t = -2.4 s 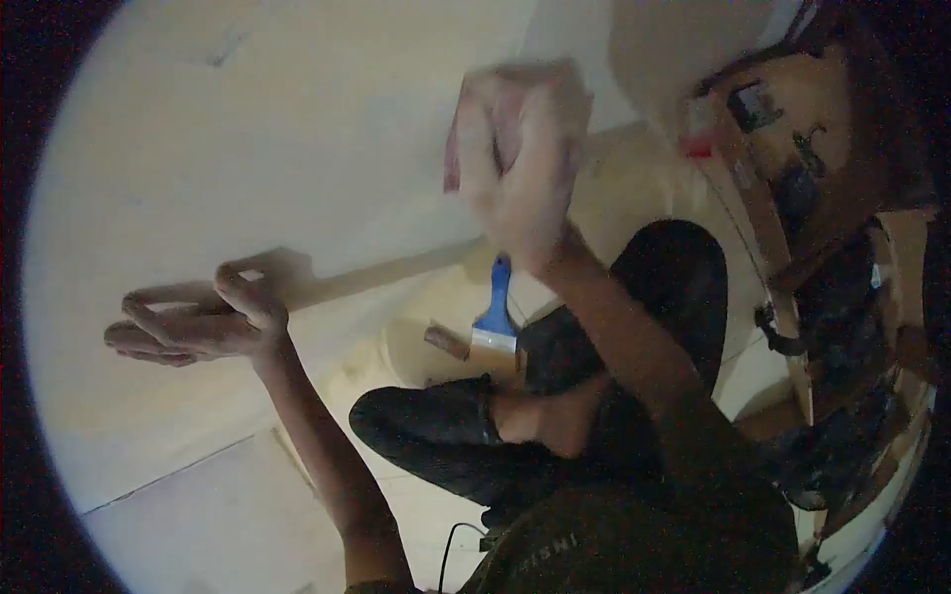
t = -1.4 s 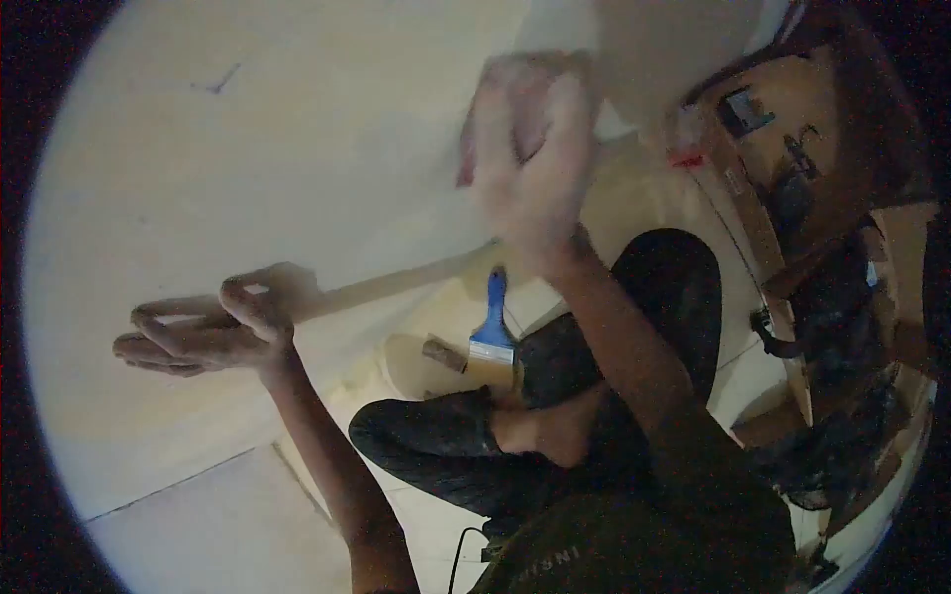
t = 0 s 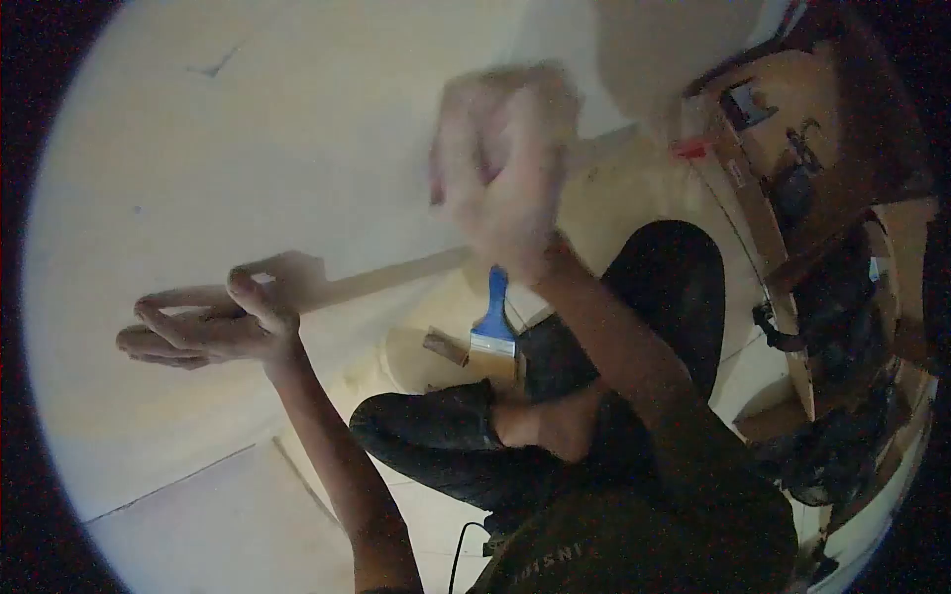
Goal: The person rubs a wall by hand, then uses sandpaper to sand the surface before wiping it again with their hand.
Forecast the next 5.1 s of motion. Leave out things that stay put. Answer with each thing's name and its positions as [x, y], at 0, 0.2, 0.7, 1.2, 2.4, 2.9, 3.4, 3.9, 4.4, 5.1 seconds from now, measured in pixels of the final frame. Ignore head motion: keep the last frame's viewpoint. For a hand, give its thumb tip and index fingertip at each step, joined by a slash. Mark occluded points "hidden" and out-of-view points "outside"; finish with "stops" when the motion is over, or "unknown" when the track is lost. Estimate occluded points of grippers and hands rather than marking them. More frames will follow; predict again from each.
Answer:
folded reddish-brown sandpaper: [483, 137] [444, 171] [439, 186] [465, 142] [443, 160] [431, 173] [447, 151] [464, 161] [479, 139] [499, 120]
left hand: [249, 267]/[200, 289] [261, 268]/[241, 271] [251, 251]/[207, 278] [241, 262]/[163, 288] [273, 278]/[278, 278] [232, 275]/[188, 290] [247, 280]/[154, 314] [245, 260]/[141, 294] [249, 265]/[150, 299] unknown
right hand: [458, 112]/[472, 125] [432, 146]/[447, 157] [428, 154]/[445, 163] [429, 133]/[447, 141] [418, 141]/[439, 151] [409, 158]/[439, 177] [427, 148]/[454, 172] [431, 144]/[464, 165] [437, 139]/[464, 152] [451, 125]/[471, 137]

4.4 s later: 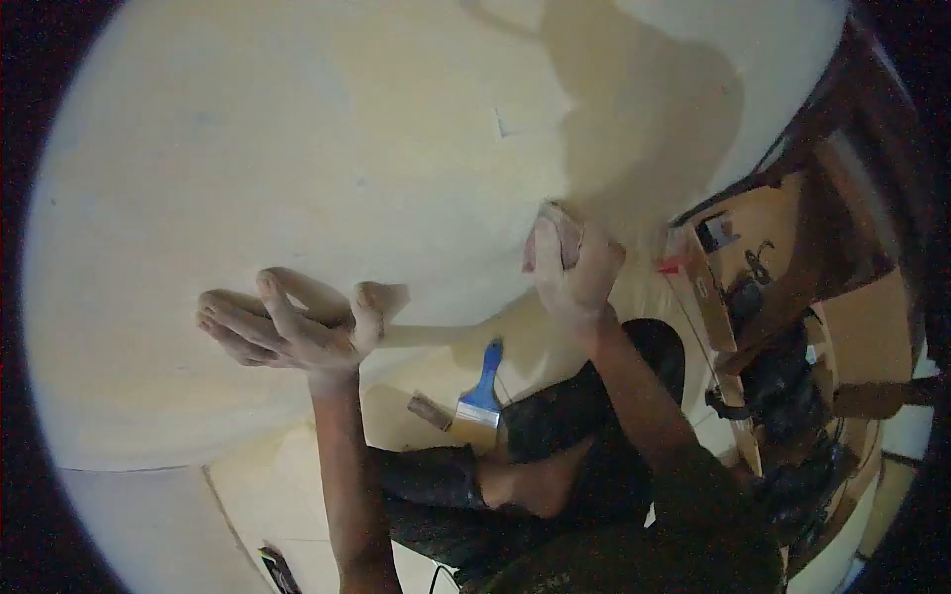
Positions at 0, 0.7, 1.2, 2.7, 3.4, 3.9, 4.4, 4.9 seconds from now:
folded reddish-brown sandpaper: [556, 238] [565, 226] [531, 258] [514, 257] [505, 264] [524, 234] [496, 276] [546, 211]
right hand: [526, 229]/[541, 244] [530, 220]/[539, 233] [523, 221]/[518, 251] [520, 223]/[520, 241] [510, 218]/[505, 242] [501, 212]/[501, 231] [493, 243]/[501, 262] [522, 201]/[529, 226]

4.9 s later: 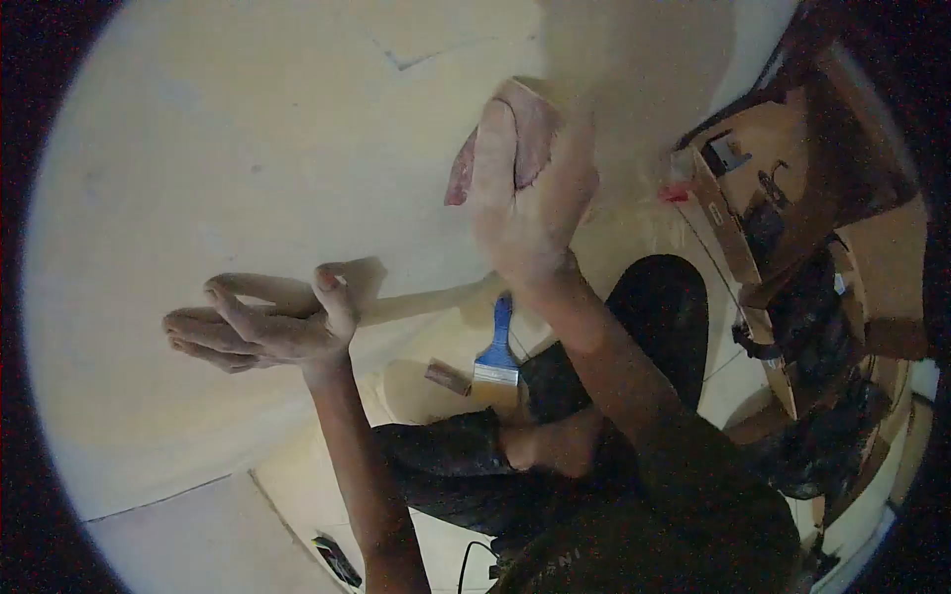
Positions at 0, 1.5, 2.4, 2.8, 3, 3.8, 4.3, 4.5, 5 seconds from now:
folded reddish-brown sandpaper: [510, 141] [485, 199] [503, 194] [494, 156] [509, 187] [494, 173] [493, 178] [508, 189] [518, 173]
right hand: [479, 135]/[493, 162] [456, 188]/[474, 188] [471, 183]/[488, 178] [477, 155]/[497, 163] [484, 163]/[498, 167] [475, 170]/[494, 179] [480, 173]/[505, 178] [485, 169]/[509, 175] [498, 161]/[513, 163]

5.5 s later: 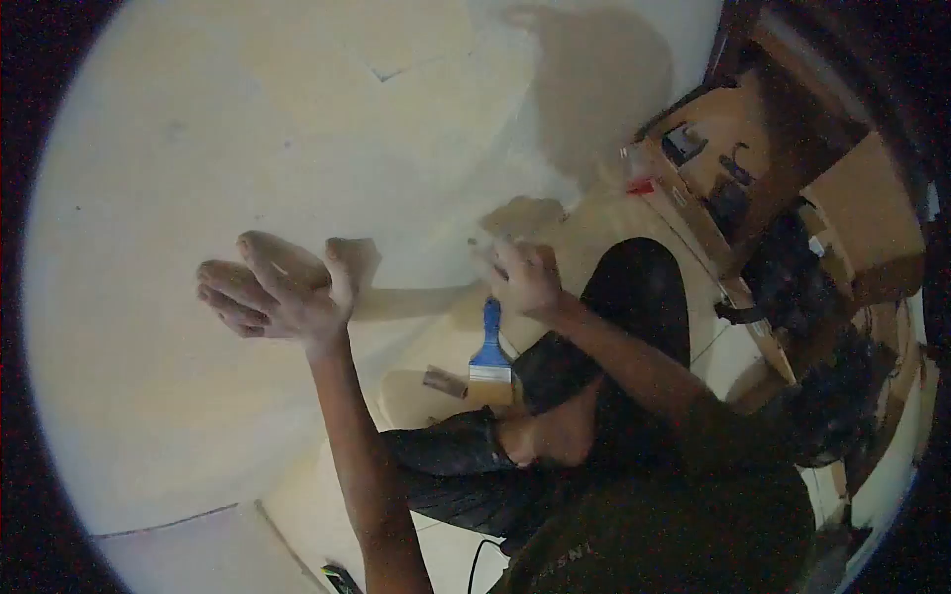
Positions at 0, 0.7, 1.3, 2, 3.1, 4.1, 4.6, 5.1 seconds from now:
folded reddish-brown sandpaper: [490, 258] hidden hidden [488, 340] [467, 330] [483, 342] [468, 340] [465, 334]
left hand: [329, 238]/[238, 236] [535, 266]/[551, 220] [503, 290]/[522, 248] [471, 336]/[474, 325] [447, 349]/[454, 331] [471, 344]/[471, 345] [459, 344]/[438, 342] [454, 341]/[432, 339]
right hand: [476, 264]/[491, 257] [470, 323]/[468, 300] [471, 332]/[472, 315] [486, 352]/[489, 328] [464, 317]/[467, 313] [470, 335]/[470, 318] [452, 332]/[453, 334] [448, 329]/[451, 332]

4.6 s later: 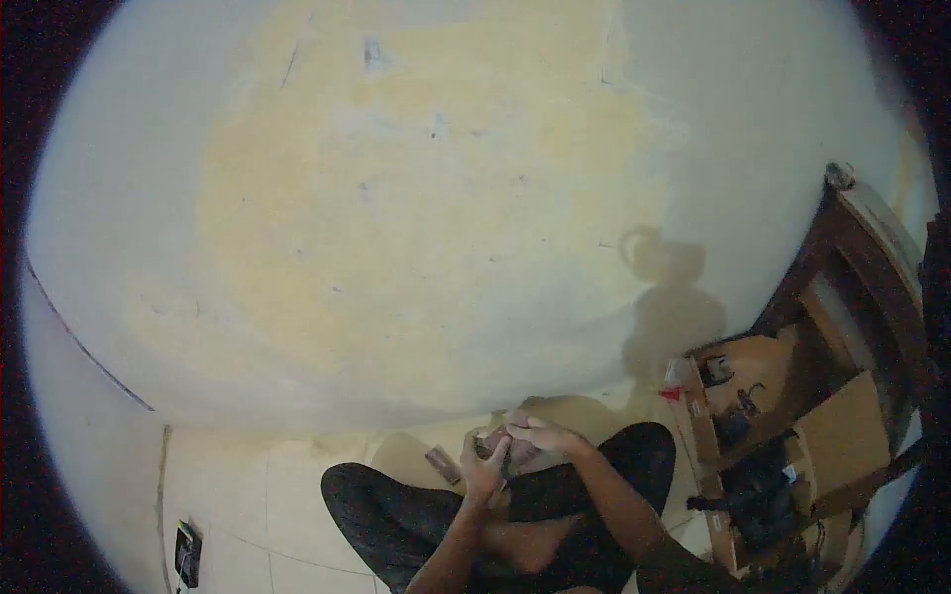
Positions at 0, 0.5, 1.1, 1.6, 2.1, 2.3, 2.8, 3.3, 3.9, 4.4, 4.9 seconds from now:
folded reddish-brown sandpaper: [514, 443] [514, 437] [526, 423] [502, 442] [527, 431] [513, 415] [584, 400] [680, 224] [662, 256] [682, 258] [682, 261]
left hand: [507, 441]/[489, 431] [501, 437]/[482, 427] [480, 442]/[458, 418] [260, 220]/[179, 143] [288, 148]/[231, 80] [296, 156]/[238, 95] [420, 189]/[365, 126] [442, 323]/[385, 298] [445, 347]/[396, 328] [457, 352]/[410, 332] [477, 367]/[426, 346]
right hand: [507, 429]/[502, 433] [509, 425]/[504, 429] [526, 412]/[525, 406] [500, 425]/[498, 419] [526, 422]/[526, 410] [519, 401]/[514, 393] [590, 390]/[581, 384] [666, 244]/[683, 205] [643, 256]/[662, 215] [663, 259]/[680, 232] [663, 265]/[678, 236]

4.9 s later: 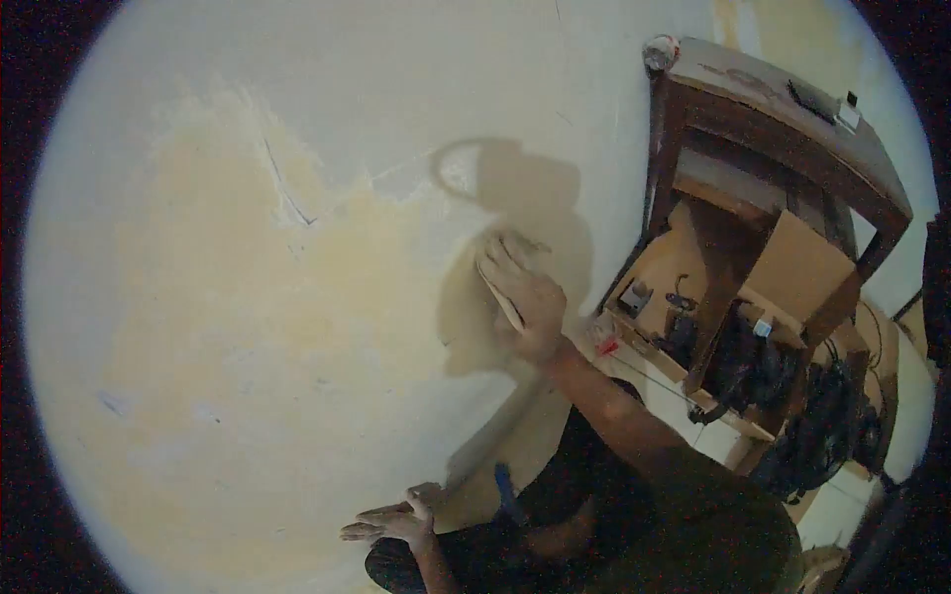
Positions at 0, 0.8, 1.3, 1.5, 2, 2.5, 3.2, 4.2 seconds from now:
folded reddish-brown sandpaper: [504, 290] [505, 324] [497, 295] [499, 312] [495, 290] [495, 306] [499, 312] [502, 320]
left hand: [407, 490]/[353, 515] [397, 490]/[332, 516] [295, 426]/[239, 397] [303, 418]/[243, 393] [309, 421]/[241, 398] [296, 415]/[228, 391] [293, 410]/[227, 383] [304, 414]/[237, 391]
right hand: [485, 310]/[480, 266] [485, 328]/[475, 296] [481, 309]/[467, 278] [477, 318]/[463, 291] [477, 305]/[463, 274] [469, 311]/[454, 285] [477, 322]/[464, 295] [485, 332]/[473, 302]

